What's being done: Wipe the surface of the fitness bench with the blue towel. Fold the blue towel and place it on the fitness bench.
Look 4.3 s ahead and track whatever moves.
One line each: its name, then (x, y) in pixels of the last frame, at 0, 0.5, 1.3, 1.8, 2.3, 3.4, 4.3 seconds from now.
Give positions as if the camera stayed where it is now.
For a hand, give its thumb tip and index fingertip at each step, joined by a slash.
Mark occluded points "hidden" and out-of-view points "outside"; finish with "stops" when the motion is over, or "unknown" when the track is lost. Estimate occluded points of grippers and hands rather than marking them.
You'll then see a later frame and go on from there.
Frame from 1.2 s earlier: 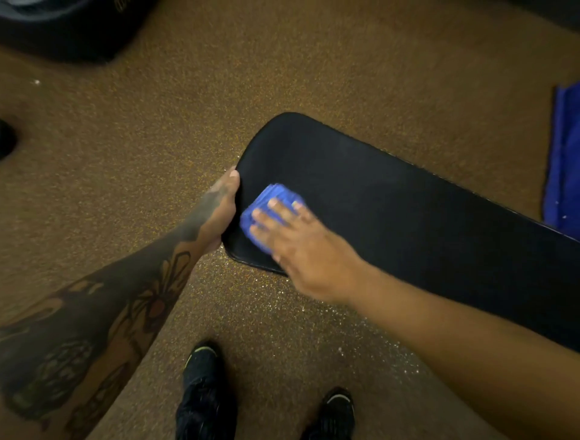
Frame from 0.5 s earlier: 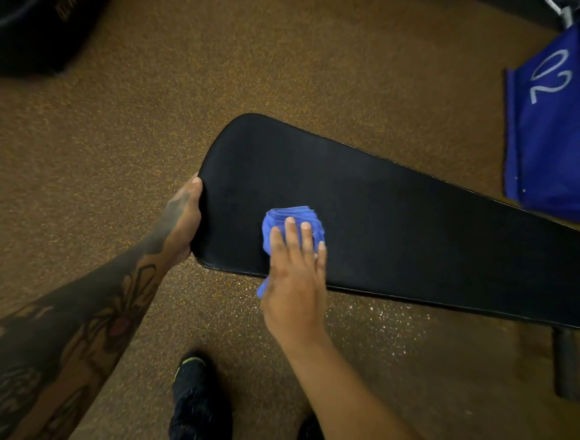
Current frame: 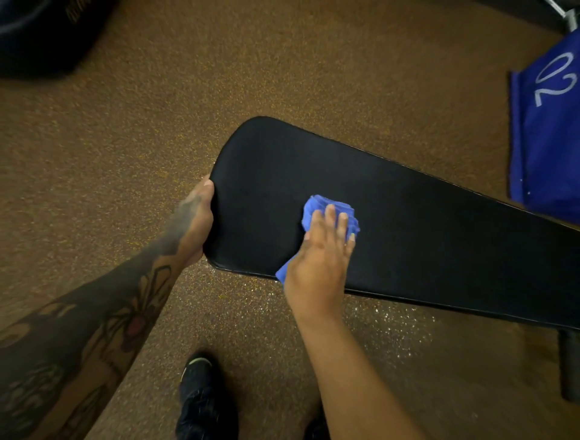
blue towel: (326, 224) (242, 214) (260, 224) (273, 180) (310, 115) outside outside
left hand: (211, 180)/(233, 176) (207, 184)/(231, 188) (249, 213)/(234, 185) (252, 195)/(226, 181) (292, 134)/(274, 118) outside outside
right hand: (316, 244)/(327, 211) (231, 241)/(226, 214) (252, 178)/(264, 177) (302, 139)/(287, 95) (354, 111)/(345, 89) outside outside

